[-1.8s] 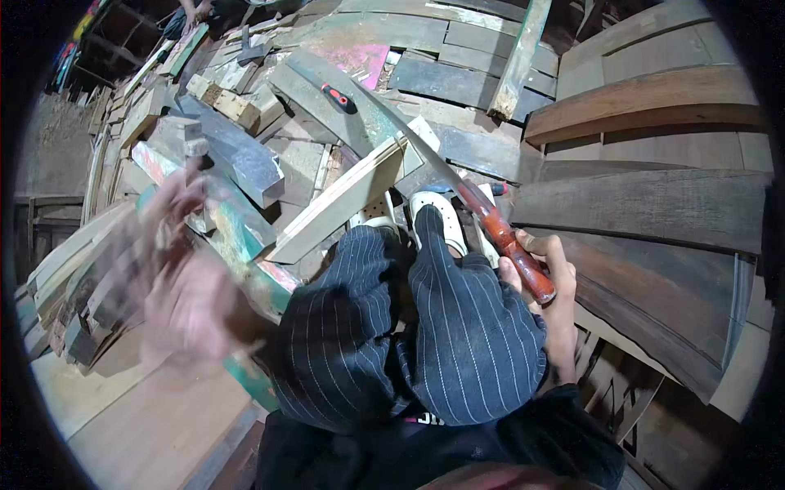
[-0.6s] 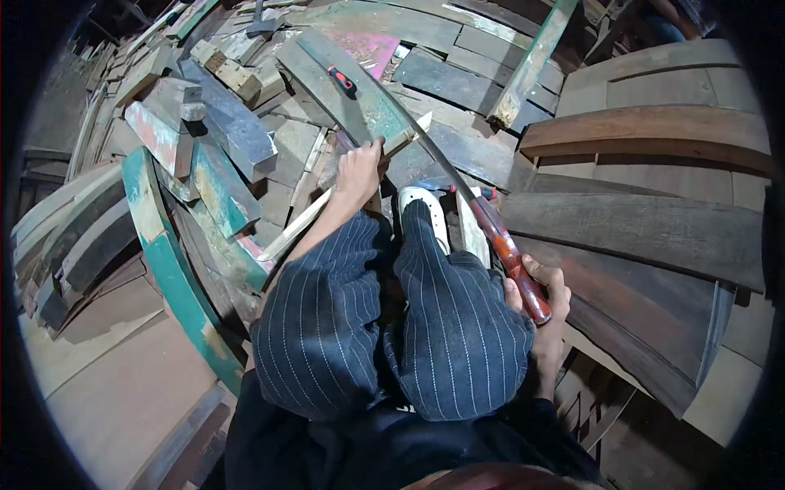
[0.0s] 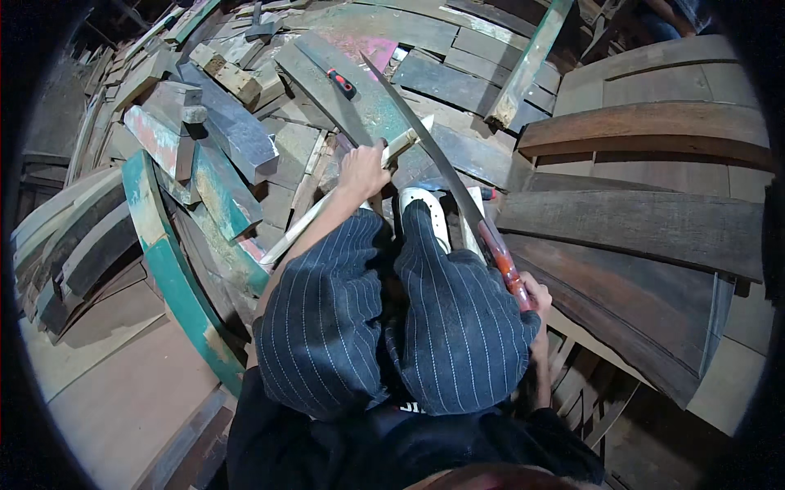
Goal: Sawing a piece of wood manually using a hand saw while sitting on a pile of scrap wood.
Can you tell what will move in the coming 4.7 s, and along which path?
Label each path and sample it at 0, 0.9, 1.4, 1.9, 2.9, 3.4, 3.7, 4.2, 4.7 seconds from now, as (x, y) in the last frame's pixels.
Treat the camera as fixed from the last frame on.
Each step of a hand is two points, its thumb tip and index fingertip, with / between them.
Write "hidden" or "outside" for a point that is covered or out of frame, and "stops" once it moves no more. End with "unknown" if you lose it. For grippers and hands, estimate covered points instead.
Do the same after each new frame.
hand saw with red-brown handle: (461, 194) (451, 173) (447, 167) (467, 202) (459, 194) (480, 181) (492, 185) (505, 85) (507, 145)
right hand: (494, 298)/(508, 284) (486, 249)/(497, 242) (485, 235)/(494, 227) (506, 292)/(517, 286) (494, 275)/(504, 270) (531, 249)/(538, 245) (560, 263)/(560, 247) (570, 72)/(537, 64) (575, 179)/(563, 168)

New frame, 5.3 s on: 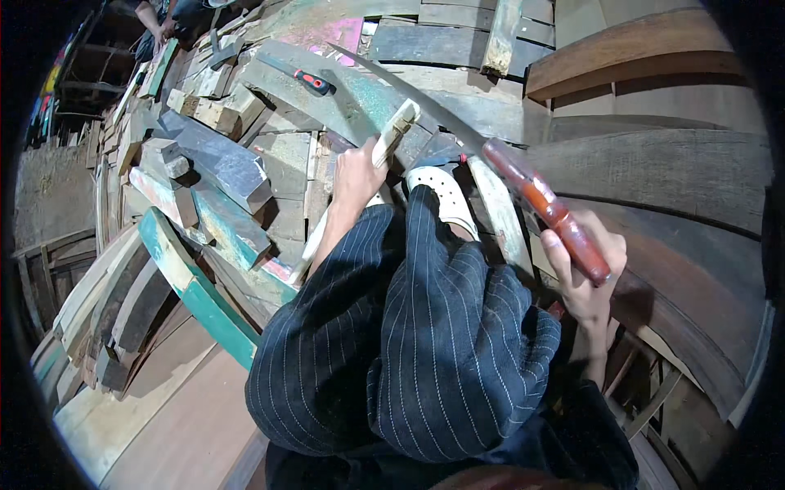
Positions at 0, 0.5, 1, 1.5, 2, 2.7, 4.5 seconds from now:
hand saw with red-brown handle: (478, 145) (445, 169) (446, 156) (479, 174) (436, 159) (461, 187) (436, 151)
left hand: (385, 156)/(379, 138) (389, 155)/(379, 133) (382, 161)/(381, 140) (385, 153)/(383, 143) (381, 157)/(378, 154) (388, 144)/(379, 138) (383, 160)/(380, 151)
right hand: (543, 227)/(557, 218) (494, 246)/(514, 231) (500, 233)/(517, 223) (545, 290)/(562, 281) (488, 233)/(501, 222) (524, 309)/(546, 296) (494, 221)/(502, 209)

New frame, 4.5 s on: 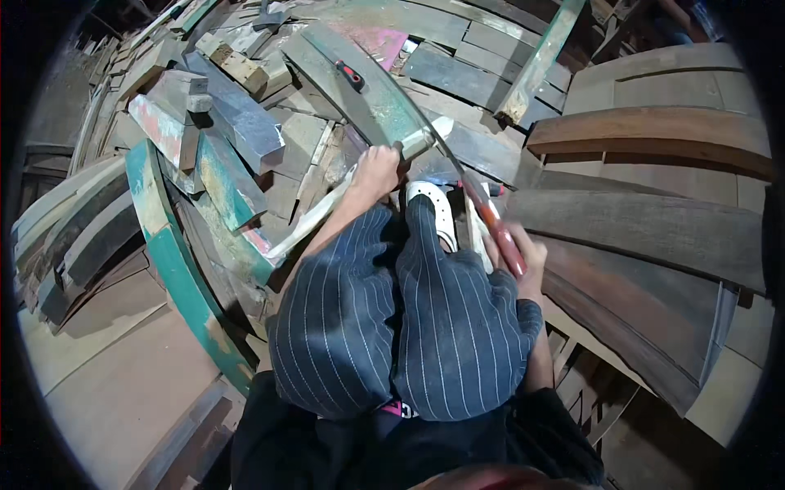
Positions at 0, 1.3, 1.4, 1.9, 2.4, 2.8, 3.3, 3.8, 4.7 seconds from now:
hand saw with red-brown handle: (456, 165) (500, 188) (501, 191) (444, 137) (511, 211) (472, 174) (446, 145) stops
long pale wooden plank: (356, 181) (347, 183) (354, 182) (358, 179) (371, 175) (358, 184) (358, 179) (357, 183) (348, 195)
left hand: (391, 165)/(390, 156) (388, 151)/(386, 144) (392, 158)/(390, 150) (397, 164)/(395, 149) (407, 161)/(408, 148) (390, 170)/(394, 161) (393, 158)/(386, 154) (404, 157)/(386, 141) (399, 157)/(392, 148)
right hand: (489, 234)/(498, 225) (554, 263)/(561, 260) (553, 268)/(561, 266) (477, 202)/(487, 200) (555, 313)/(565, 304) (512, 241)/(522, 234) (485, 227)/(494, 217) (483, 232)/(491, 220) (488, 225)/(497, 224)

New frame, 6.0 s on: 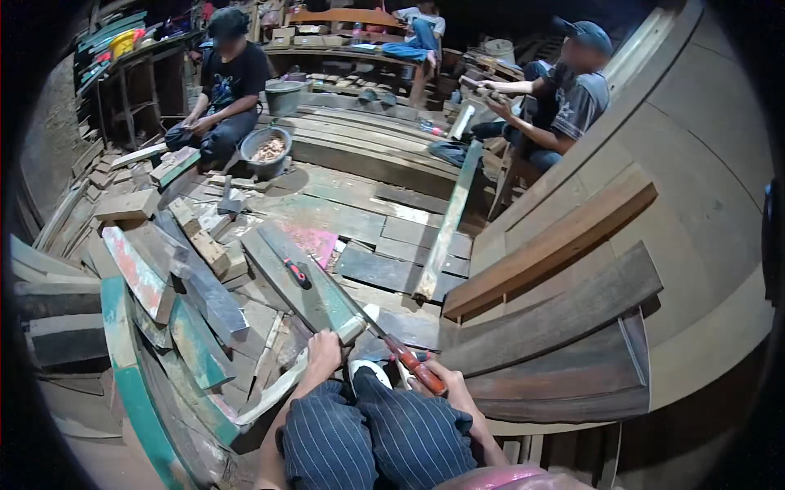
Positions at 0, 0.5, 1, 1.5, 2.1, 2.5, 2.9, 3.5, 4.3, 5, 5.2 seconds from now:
hand saw with red-brown handle: (373, 326) (402, 342) (376, 319) (424, 357) (396, 337) (388, 339) (408, 354) (411, 350) (404, 356) (410, 351) (377, 320)
right hand: (411, 379)/(418, 368) (450, 393)/(456, 384) (409, 370)/(412, 353) (479, 401)/(481, 393) (443, 390)/(448, 377) (430, 388)/(438, 378) (452, 411)/(460, 402) (459, 403)/(471, 392) (450, 403)/(458, 396) (455, 398)/(460, 387) (410, 356)/(419, 355)

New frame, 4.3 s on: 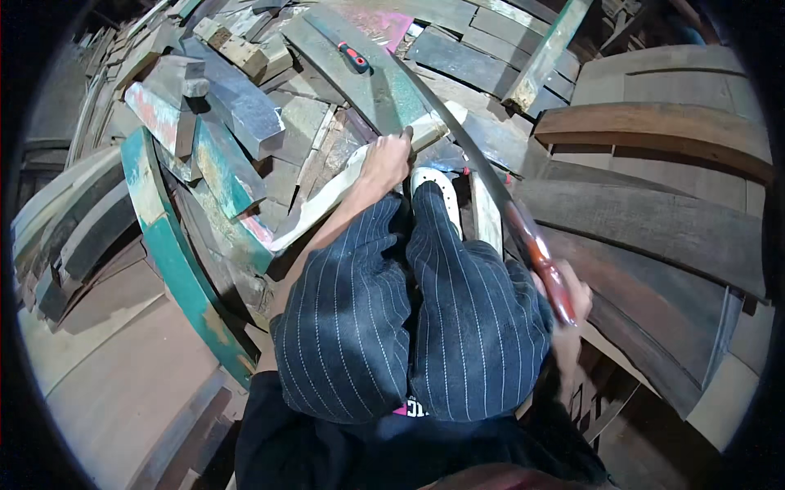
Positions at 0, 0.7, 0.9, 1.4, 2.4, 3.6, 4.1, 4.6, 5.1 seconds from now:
hand saw with red-brown handle: (493, 186) (502, 182) (467, 126) (486, 157) (510, 198) (500, 188) (469, 152) (465, 127) (471, 137)
right hand: (531, 272)/(543, 265) (539, 267)/(549, 253) (501, 188)/(512, 190) (519, 228)/(530, 221) (546, 282)/(555, 273) (539, 276)/(548, 267) (500, 228)/(510, 216) (491, 198)/(504, 191) (500, 204)/(511, 195)

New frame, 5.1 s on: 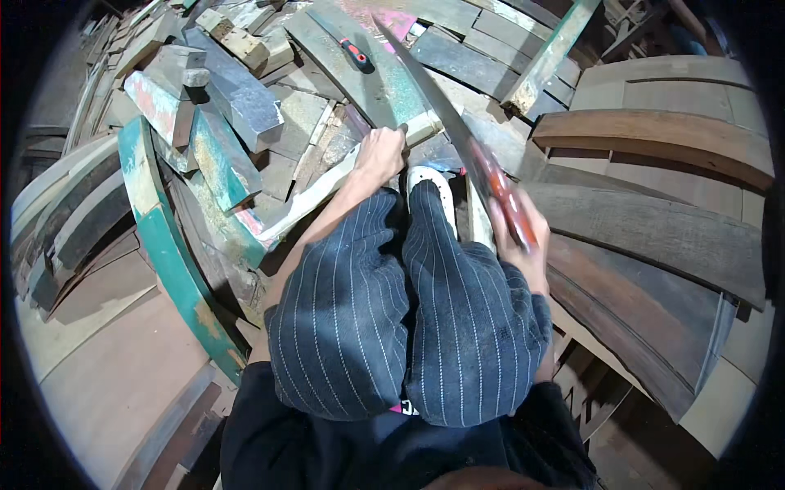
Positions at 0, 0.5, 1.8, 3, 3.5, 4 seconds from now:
hand saw with red-brown handle: (461, 135) (480, 171) (480, 180) (484, 187) (521, 216) (522, 207)
left hand: (396, 141)/(398, 131) (392, 143)/(399, 131) (385, 133)/(382, 127) (382, 145)/(381, 139) (389, 141)/(389, 132) (385, 139)/(384, 132)
right hand: (490, 203)/(502, 194) (512, 239)/(523, 234) (513, 255)/(520, 246) (515, 272)/(524, 264) (561, 302)/(568, 300) (546, 305)/(559, 294)

